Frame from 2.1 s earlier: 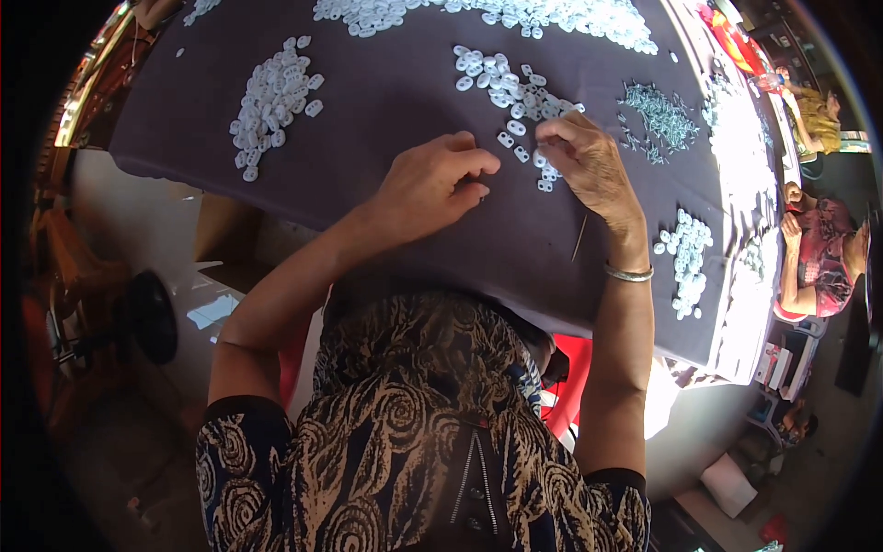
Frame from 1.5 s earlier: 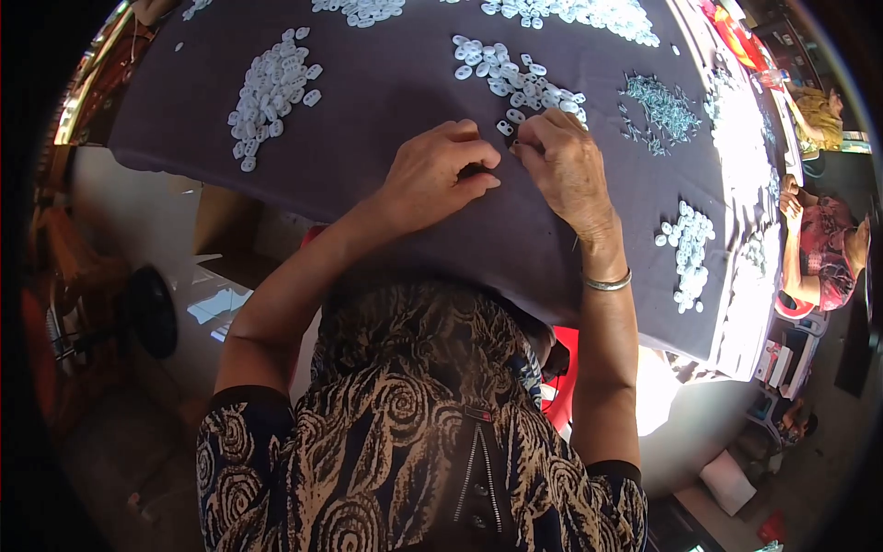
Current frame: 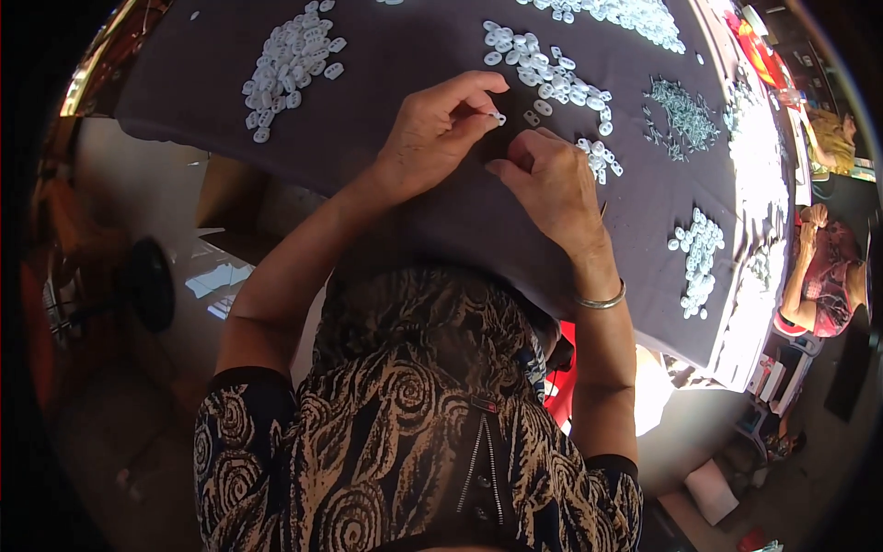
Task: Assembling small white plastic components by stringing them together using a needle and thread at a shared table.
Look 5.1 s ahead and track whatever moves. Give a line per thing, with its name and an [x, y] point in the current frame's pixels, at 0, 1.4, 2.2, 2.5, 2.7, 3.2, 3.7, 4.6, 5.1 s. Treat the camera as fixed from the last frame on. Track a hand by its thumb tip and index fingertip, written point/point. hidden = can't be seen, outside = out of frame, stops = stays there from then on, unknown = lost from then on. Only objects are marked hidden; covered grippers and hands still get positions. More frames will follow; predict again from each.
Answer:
small white two-hole plastic insert: [498, 119] [519, 142] [516, 141] [514, 142] [514, 139] [518, 143] [509, 131] stops
tiny metal spring: hidden hidden [520, 141] [517, 140] [517, 136] [519, 137] [511, 121] stops
left hand: [494, 121]/[507, 86] [513, 144]/[522, 104] [509, 143]/[516, 104] [508, 142]/[514, 107] [507, 140]/[514, 107] [510, 143]/[517, 108] [508, 135]/[511, 111] stops
right hand: [506, 165]/[519, 159] [529, 128]/[521, 126] [527, 128]/[521, 137] [524, 128]/[518, 136] [525, 127]/[519, 136] [532, 128]/[522, 134] [638, 139]/[634, 136] [569, 135]/[575, 125] [557, 158]/[556, 146]

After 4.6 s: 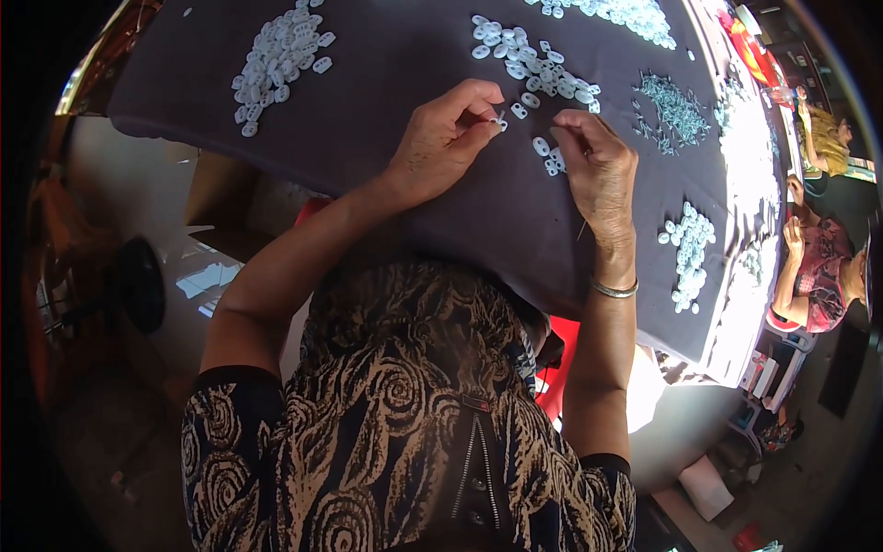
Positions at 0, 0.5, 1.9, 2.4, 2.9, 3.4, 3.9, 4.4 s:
white oval plastic shell: hidden hidden [521, 129] [519, 131] [514, 139] [512, 137] [517, 141] [510, 152]
small white two-hole plastic insert: [499, 124] [502, 124] [513, 151] [514, 151] [514, 152] hidden hidden hidden
tiny metal spring: [504, 115] [505, 115] [517, 141] hidden hidden hidden hidden hidden
left hand: [495, 127]/[503, 103] [494, 127]/[502, 102] [505, 152]/[520, 105] unknown
right hand: [558, 128]/[564, 118] [545, 151]/[545, 139] [534, 129]/[526, 115] [533, 129]/[524, 116] [527, 135]/[519, 125] [513, 158]/[515, 131] [503, 158]/[510, 128] [492, 163]/[511, 144]

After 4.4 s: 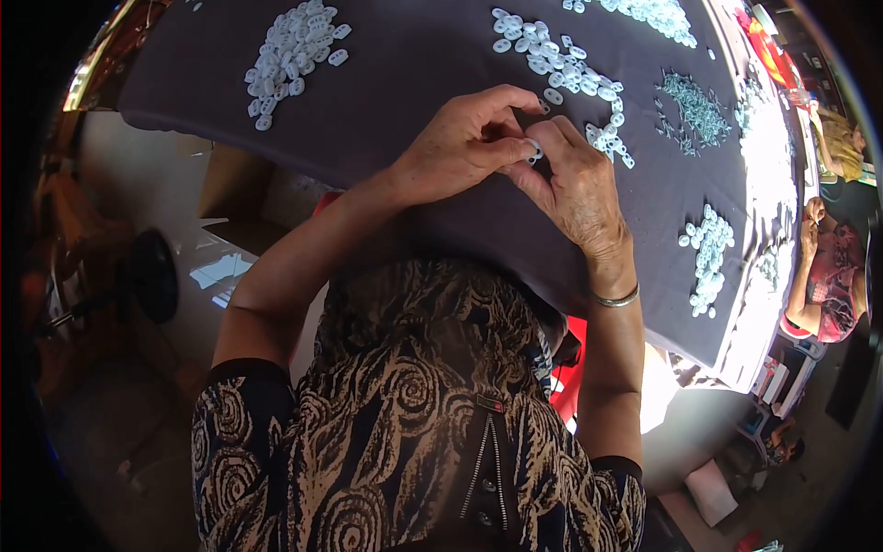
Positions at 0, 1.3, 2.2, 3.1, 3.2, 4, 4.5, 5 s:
white oval plastic shell: [533, 149] hidden [357, 57] stops
small white two-hole plastic insert: hidden hidden [553, 137] hidden hidden [521, 122] [521, 119] [522, 114]
left hand: [529, 146]/[542, 112] [370, 54]/[373, 45] [544, 142]/[550, 109] [534, 127]/[547, 112] [531, 132]/[540, 111] [516, 124]/[521, 104] stops
right hand: [513, 160]/[533, 140] [640, 138]/[642, 136] [563, 132]/[556, 126] [544, 134]/[552, 139] [545, 130]/[554, 139] [678, 136]/[682, 134] [648, 126]/[655, 121] [649, 152]/[653, 147]

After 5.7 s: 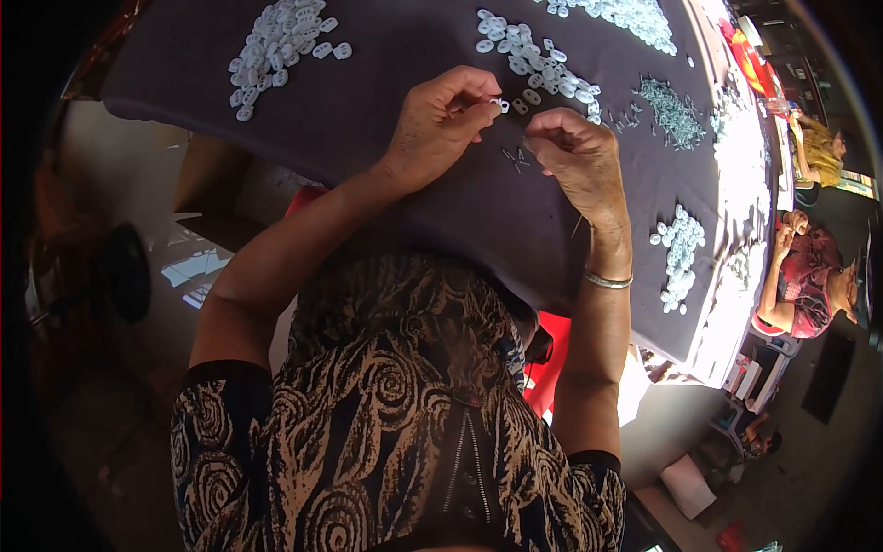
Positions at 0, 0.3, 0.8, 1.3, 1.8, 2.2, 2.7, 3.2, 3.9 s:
small white two-hole plastic insert: [501, 105] [503, 107] [505, 111] [509, 115] [522, 142] [523, 148] stops
left hand: [498, 111]/[498, 96] [497, 112]/[500, 98] [498, 115]/[504, 99] [501, 119]/[506, 102] [515, 143]/[525, 121] [513, 146]/[530, 115] [516, 149]/[526, 110] [507, 145]/[517, 104] [508, 145]/[518, 108]
right hand: [534, 141]/[530, 134] [543, 136]/[548, 128] [539, 159]/[535, 156] [553, 148]/[550, 147] [549, 125]/[543, 120] [532, 130]/[525, 129] [532, 133]/[525, 137] [524, 134]/[518, 135] [559, 122]/[544, 125]

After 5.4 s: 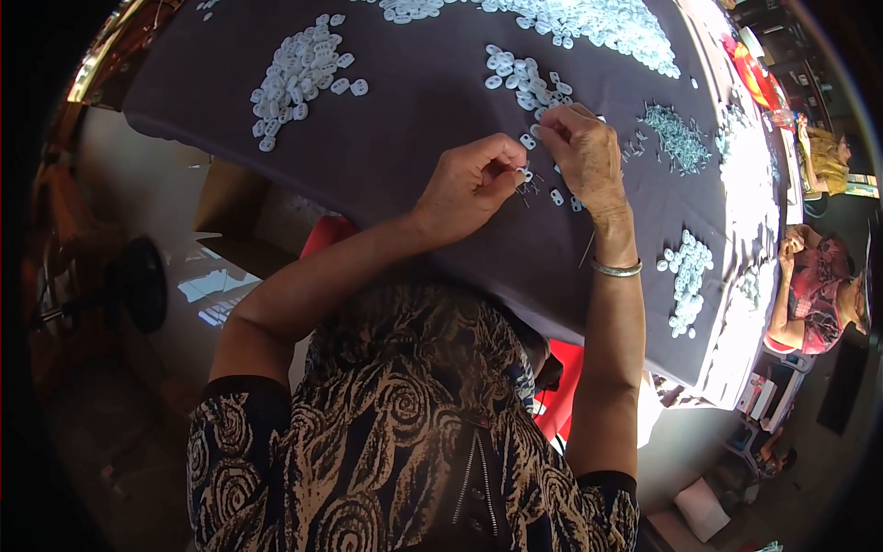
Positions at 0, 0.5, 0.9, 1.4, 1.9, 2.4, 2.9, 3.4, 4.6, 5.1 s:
white oval plastic shell: hidden [546, 130] [543, 135] [538, 143] [541, 149] [539, 144] [532, 149] stops
right hand: [546, 130]/[550, 125] [551, 136]/[554, 121] [549, 140]/[554, 128] [568, 132]/[567, 121] [548, 147]/[551, 136] [544, 143]/[541, 137] [539, 150]/[537, 142] stops

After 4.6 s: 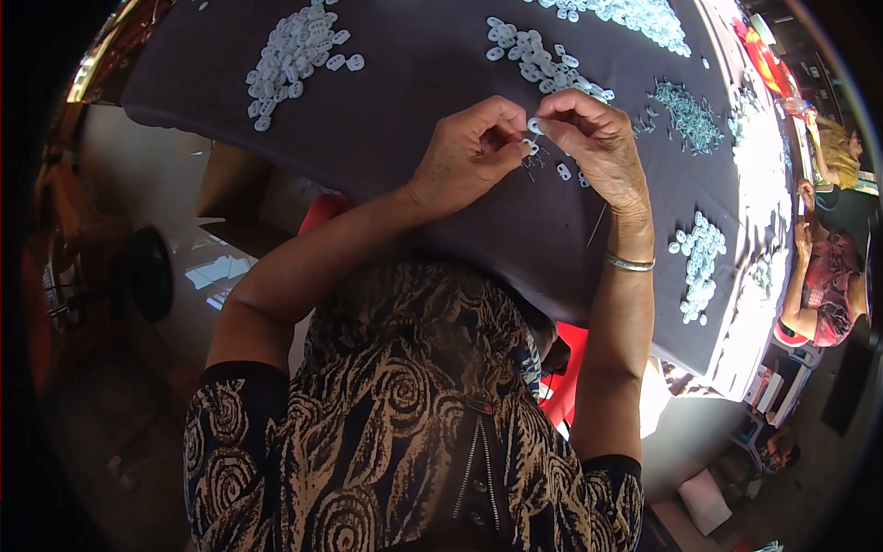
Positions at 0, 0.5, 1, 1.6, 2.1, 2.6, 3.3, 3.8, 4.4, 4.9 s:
white oval plastic shell: [535, 126] [535, 126] [528, 135] [536, 135] [538, 141] [529, 150] [515, 151] hidden hidden hidden
small white two-hole plastic insert: hidden hidden hidden hidden hidden hidden hidden [582, 162] [582, 148] [561, 138]
left hand: [527, 150]/[524, 135] [527, 150]/[525, 135] [522, 145]/[526, 123] [523, 142]/[530, 120] [530, 140]/[534, 123] [524, 142]/[536, 122] [507, 139]/[532, 123] [382, 48]/[387, 43] [488, 105]/[487, 102] [515, 130]/[505, 139]
right hand: [547, 125]/[542, 115] [546, 126]/[541, 117] [540, 133]/[536, 126] [532, 154]/[539, 130] [530, 153]/[537, 126] [504, 160]/[533, 138] [491, 160]/[520, 152] [634, 123]/[630, 124] [590, 143]/[594, 139] [569, 130]/[563, 124]

